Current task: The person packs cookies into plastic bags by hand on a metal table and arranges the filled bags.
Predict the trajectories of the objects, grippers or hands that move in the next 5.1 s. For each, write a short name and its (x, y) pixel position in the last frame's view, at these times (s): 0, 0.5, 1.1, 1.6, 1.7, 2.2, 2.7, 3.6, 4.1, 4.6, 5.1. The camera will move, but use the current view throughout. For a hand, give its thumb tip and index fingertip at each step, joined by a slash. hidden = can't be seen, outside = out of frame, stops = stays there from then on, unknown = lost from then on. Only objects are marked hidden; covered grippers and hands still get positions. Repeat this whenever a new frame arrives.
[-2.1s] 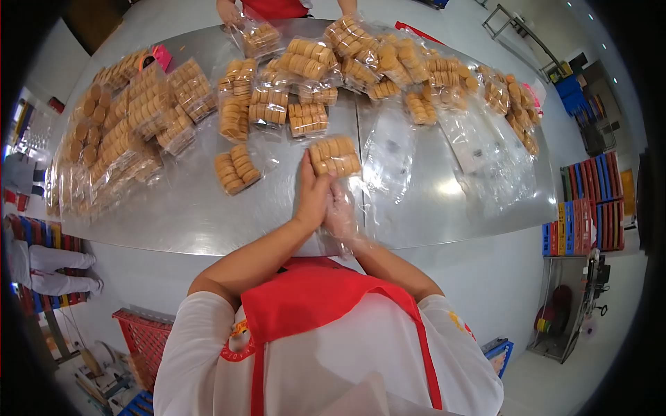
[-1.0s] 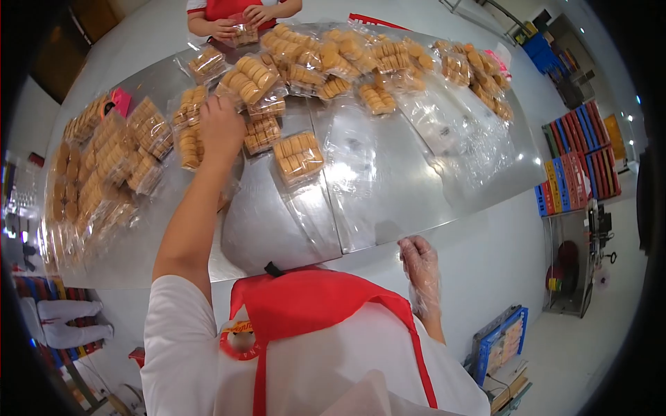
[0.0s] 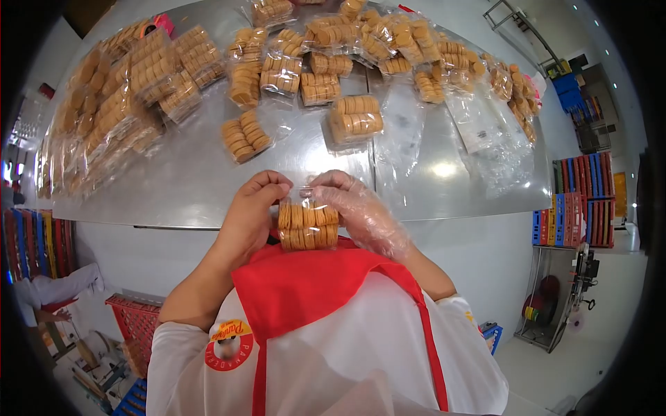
large clear bag of cookie packs: (356, 123) (356, 123) (356, 123) (356, 123) (356, 123) (356, 123) (356, 128) (370, 120) (355, 139) (360, 150) (374, 136)
small pack of round cookies: (308, 225) (280, 229) (279, 248) (282, 254) (283, 254) (313, 245) (441, 228) (445, 208) (400, 176) (391, 175) (403, 168)
left hand: (285, 185)/(287, 184) (264, 193)/(267, 194) (258, 217)/(253, 224) (259, 227)/(273, 225) (260, 226)/(275, 227) (301, 267)/(299, 228) (406, 225)/(396, 205) (425, 189)/(445, 170) (409, 217)/(424, 191) (412, 236)/(440, 211) (425, 215)/(434, 205)
right hand: (318, 188)/(312, 190) (295, 193)/(293, 199) (282, 212)/(284, 220) (292, 220)/(282, 222) (293, 224)/(285, 226) (343, 239)/(313, 222) (466, 231)/(451, 194) (430, 222)/(451, 191) (417, 186)/(407, 174) (402, 191)/(389, 178) (410, 156)/(402, 142)

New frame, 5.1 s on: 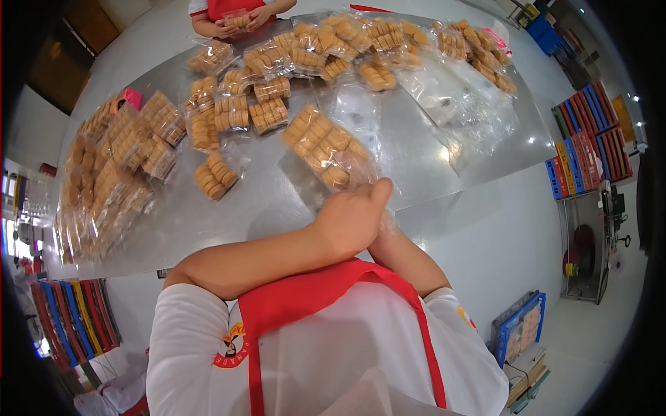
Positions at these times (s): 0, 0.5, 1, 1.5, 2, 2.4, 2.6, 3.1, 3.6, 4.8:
large clear bag of cookie packs: (318, 142) (309, 129) (308, 137) (305, 120) (302, 119) (301, 115) (304, 131) stops
small pack of round cookies: (344, 164) (309, 157) (308, 161) hidden hidden hidden (307, 152) stops
small pack of round cookies: (268, 114) (268, 114) (268, 114) (268, 114) (268, 114) (268, 114) (268, 114) (268, 126) (246, 210) (291, 239)
left hand: (373, 205)/(379, 191) (316, 206)/(314, 198) (294, 209)/(287, 209) (301, 199)/(297, 201) (307, 196)/(303, 198) (303, 190)/(299, 186) (283, 188)/(280, 175) (278, 146)/(272, 121) (252, 222)/(234, 198) (267, 218)/(273, 211)
right hand: (344, 151)/(338, 140) (296, 170)/(292, 147) (299, 205)/(297, 182) (297, 145)/(295, 143) (287, 131)/(296, 136) (296, 137)/(296, 132) (320, 205)/(314, 193) (357, 211)/(353, 205) (372, 192)/(371, 183) (299, 207)/(300, 209)

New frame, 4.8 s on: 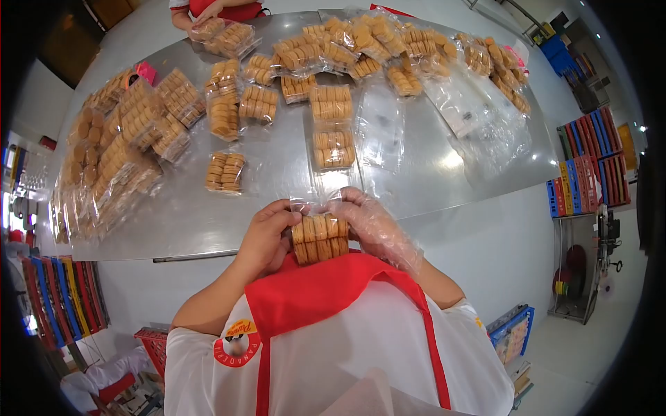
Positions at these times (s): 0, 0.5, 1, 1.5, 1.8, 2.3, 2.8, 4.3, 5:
large clear bag of cookie packs: (333, 127) (333, 127) (333, 127) (333, 127) (333, 127) (334, 131) (342, 136) (352, 159) (310, 160)
small pack of round cookies: (319, 238) (316, 241) (319, 247) (326, 230) (383, 221) (361, 236) (382, 209) hidden hidden
left hand: (296, 215)/(302, 208) (299, 224)/(308, 216) (298, 244)/(310, 230) (330, 204)/(338, 200) (366, 203)/(370, 200) (336, 206)/(347, 189) (351, 205)/(367, 187) (342, 163)/(375, 134) (305, 193)/(278, 141)
right hand: (332, 207)/(332, 208) (329, 218)/(317, 216) (336, 233)/(321, 229) (328, 244)/(336, 181) (380, 226)/(385, 189) (368, 238)/(352, 221) (386, 208)/(373, 183) (352, 194)/(348, 191) (384, 122)/(380, 98)

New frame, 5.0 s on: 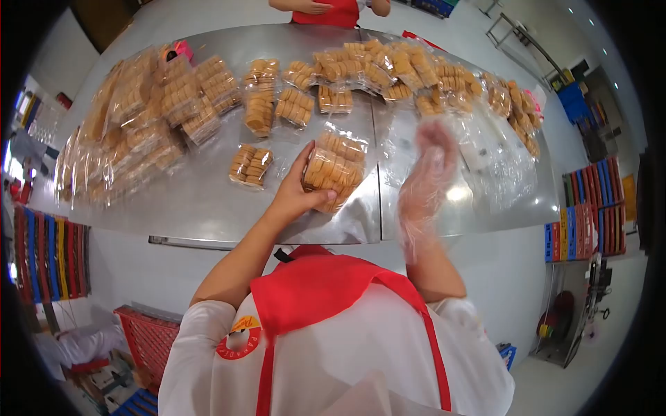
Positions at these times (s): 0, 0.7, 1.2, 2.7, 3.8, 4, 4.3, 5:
large clear bag of cookie packs: (335, 170) (333, 183) (264, 173) (145, 77) stops
empty clear plastic bag: hidden hidden hidden hidden (410, 152) (410, 150) (407, 160) (343, 205)
left hand: (334, 198)/(313, 145) (289, 160)/(311, 176) (217, 187)/(225, 149) (38, 204)/(33, 188) (411, 170)/(409, 153) (412, 188)/(409, 171) (407, 170)/(406, 170) (320, 179)/(312, 184)
right hand: (425, 145)/(422, 123) (358, 164)/(330, 176) (286, 174)/(255, 133) (310, 198)/(314, 193) (356, 208)/(352, 209) (347, 199)/(343, 190) (351, 203)/(346, 198) (445, 148)/(444, 143)

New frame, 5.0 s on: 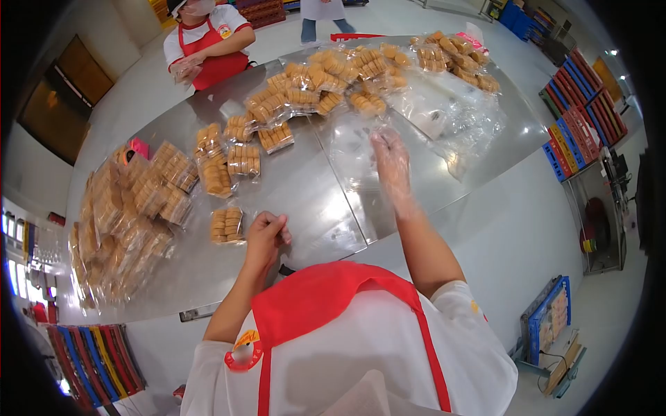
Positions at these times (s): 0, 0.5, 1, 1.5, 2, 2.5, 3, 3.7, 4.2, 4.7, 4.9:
empty clear plastic bag: (312, 229) (316, 224) (264, 153) (308, 224) (313, 235) (312, 232) (308, 230) (322, 208) (338, 217) (308, 187) (328, 206)
left hand: (282, 215)/(277, 222) (286, 202)/(287, 211) (238, 209)/(234, 202) (273, 188)/(282, 208) (276, 192)/(290, 210) (289, 224)/(304, 225) (298, 232)/(298, 230) (281, 221)/(293, 210) (307, 222)/(330, 179) (354, 224)/(375, 188) (280, 160)/(278, 157)
right hand: (375, 137)/(377, 131) (338, 197)/(341, 171) (356, 164)/(371, 134) (303, 225)/(308, 225) (311, 241)/(314, 240) (323, 208)/(309, 204) (306, 208)/(290, 197) (349, 188)/(352, 190) (335, 226)/(320, 205) (304, 186)/(302, 165) (300, 228)/(290, 178)

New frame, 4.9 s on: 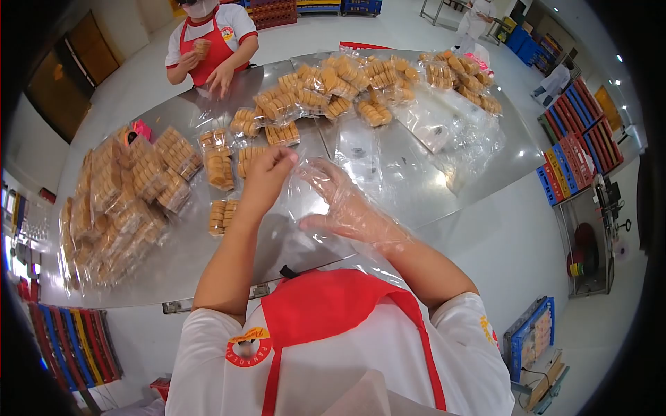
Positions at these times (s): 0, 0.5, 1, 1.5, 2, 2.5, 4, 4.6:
empty clear plastic bag: (333, 206) (348, 227) (350, 221) (321, 200) (313, 182) (309, 194) stops
small pack of round cookies: (375, 112) (375, 112) (375, 112) (375, 112) (375, 112) (375, 112) (401, 129) (391, 189)
left hand: (291, 156)/(289, 153) (293, 176)/(291, 181) (313, 187)/(316, 176) (278, 169)/(276, 161) (283, 149)/(284, 139) (275, 218)/(275, 212) (278, 210)/(277, 211) (394, 191)/(361, 154)
right hand: (306, 224)/(302, 174) (343, 260)/(331, 225) (337, 228)/(336, 189) (401, 226)/(380, 218) (319, 209)/(311, 210) (381, 220)/(380, 241) (410, 116)/(410, 121) (398, 162)/(399, 161)

